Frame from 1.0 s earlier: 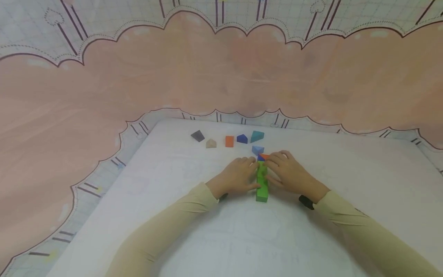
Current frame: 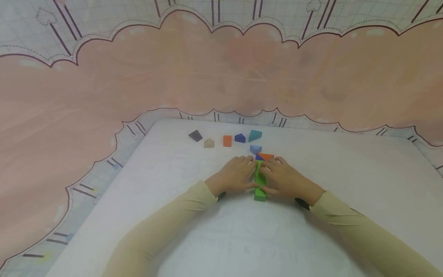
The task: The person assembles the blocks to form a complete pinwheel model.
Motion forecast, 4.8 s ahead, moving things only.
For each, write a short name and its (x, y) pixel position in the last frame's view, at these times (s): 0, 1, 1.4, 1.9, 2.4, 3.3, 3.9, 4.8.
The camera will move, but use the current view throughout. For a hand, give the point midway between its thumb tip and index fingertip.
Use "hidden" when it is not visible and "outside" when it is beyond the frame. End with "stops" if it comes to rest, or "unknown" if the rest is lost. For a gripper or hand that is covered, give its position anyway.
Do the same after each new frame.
left hand: (254, 175) (245, 150) (251, 148) (253, 149) (247, 148) (243, 149) (251, 148) (253, 148)

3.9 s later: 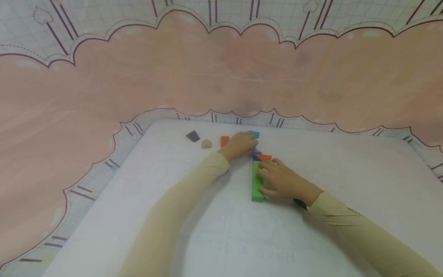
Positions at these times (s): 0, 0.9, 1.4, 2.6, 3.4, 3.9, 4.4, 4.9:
orange block: (224, 141) (224, 141) hidden (224, 143) (228, 149) (230, 149) (241, 152) (248, 150)
left hand: (248, 148) (250, 149) (229, 138) (220, 139) (221, 146) (223, 146) (240, 148) (245, 148)

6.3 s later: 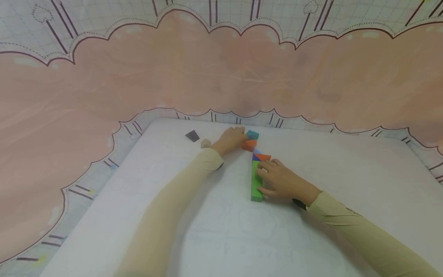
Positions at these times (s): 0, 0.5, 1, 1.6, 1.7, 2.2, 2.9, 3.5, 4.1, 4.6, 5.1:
light blue block: (256, 152) (256, 152) (256, 152) (256, 152) (256, 152) (256, 152) (256, 152) (262, 151) (267, 151) stops
left hand: (240, 142) (242, 145) (247, 147) (250, 145) (250, 145) (252, 146) (259, 147) (257, 150) (261, 149) stops

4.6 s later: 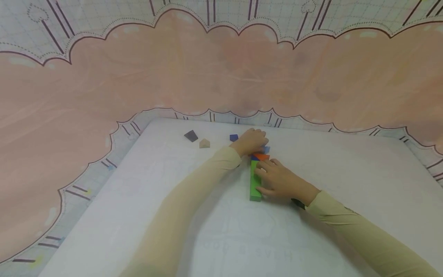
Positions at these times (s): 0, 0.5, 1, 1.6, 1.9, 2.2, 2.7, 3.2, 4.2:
left hand: (260, 149) (260, 150) (259, 150) (251, 148) (248, 147) (247, 148) (251, 147) (253, 147) (256, 151)

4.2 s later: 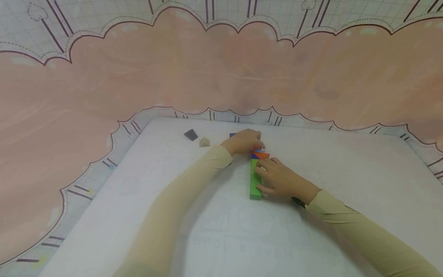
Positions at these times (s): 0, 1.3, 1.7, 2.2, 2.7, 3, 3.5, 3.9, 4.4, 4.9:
dark blue block: (233, 135) (233, 135) (233, 135) (233, 135) (233, 135) (233, 135) (233, 135) (235, 137) (237, 143) (246, 149)
left hand: (256, 150) (253, 147) (255, 148) (255, 149) (251, 144) (242, 139) (226, 135) (228, 133) (231, 140) (239, 146)

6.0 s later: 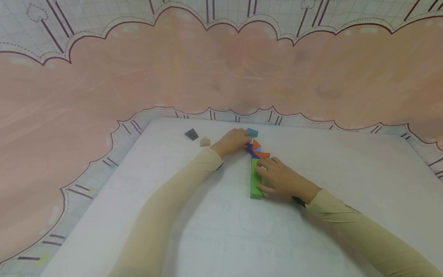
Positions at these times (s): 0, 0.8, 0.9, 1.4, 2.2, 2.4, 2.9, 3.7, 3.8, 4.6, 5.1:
teal block: (253, 133) (252, 134) (251, 133) (235, 140) (238, 150) (241, 150) (244, 150) stops
left hand: (243, 145) (246, 130) (243, 131) (229, 136) (232, 147) (235, 147) (238, 147) stops

